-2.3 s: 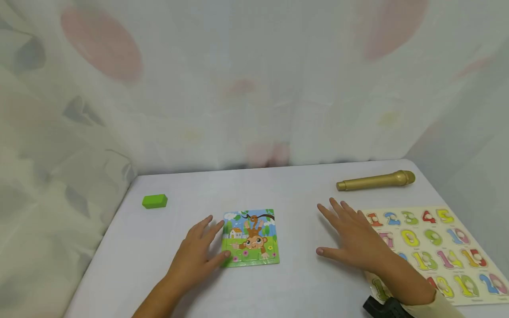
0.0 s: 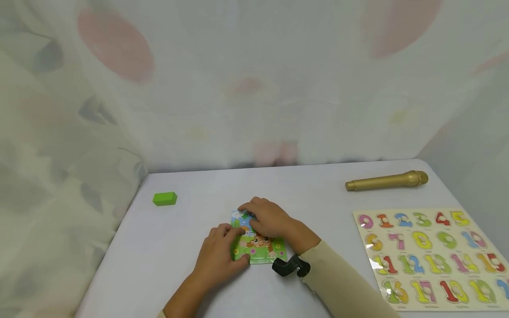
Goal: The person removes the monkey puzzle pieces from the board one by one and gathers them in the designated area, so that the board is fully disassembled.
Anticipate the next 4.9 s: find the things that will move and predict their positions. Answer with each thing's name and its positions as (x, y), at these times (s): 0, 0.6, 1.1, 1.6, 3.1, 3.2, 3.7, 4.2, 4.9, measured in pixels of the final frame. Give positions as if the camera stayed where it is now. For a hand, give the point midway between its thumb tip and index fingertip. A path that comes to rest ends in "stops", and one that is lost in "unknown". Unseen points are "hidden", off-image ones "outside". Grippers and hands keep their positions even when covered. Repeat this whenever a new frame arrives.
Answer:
sky and leaf corner puzzle piece: (243, 221) (242, 220) (242, 220) (242, 220) (242, 219) (242, 219) (240, 219) (241, 217) (256, 216)
right hand: (238, 216) (238, 217) (238, 219) (237, 219) (235, 219) (235, 219) (233, 216) (233, 214) (248, 212)

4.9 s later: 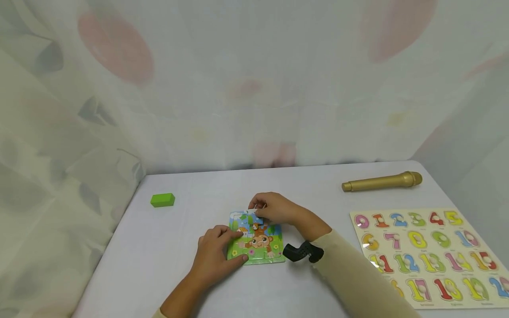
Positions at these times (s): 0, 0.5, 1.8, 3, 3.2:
sky and leaf corner puzzle piece: (254, 216) (272, 217) (289, 218) stops
right hand: (246, 212) (264, 213) (279, 211) (278, 208) (271, 208)

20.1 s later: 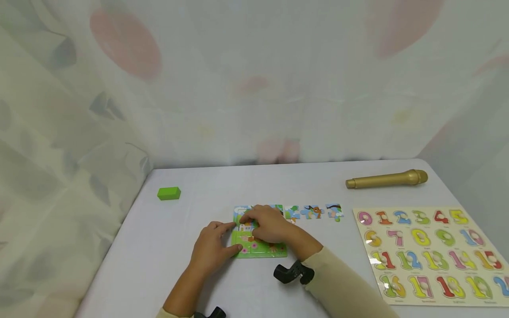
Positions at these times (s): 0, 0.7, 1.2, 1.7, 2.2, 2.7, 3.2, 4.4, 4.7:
house picture puzzle piece: (246, 231) (245, 229) (245, 228) (244, 229) (250, 223) (260, 224) (275, 226) (294, 230) (293, 229)
right hand: (241, 228) (240, 227) (238, 226) (239, 224) (245, 218) (256, 220) (269, 222) (291, 229) (291, 228)

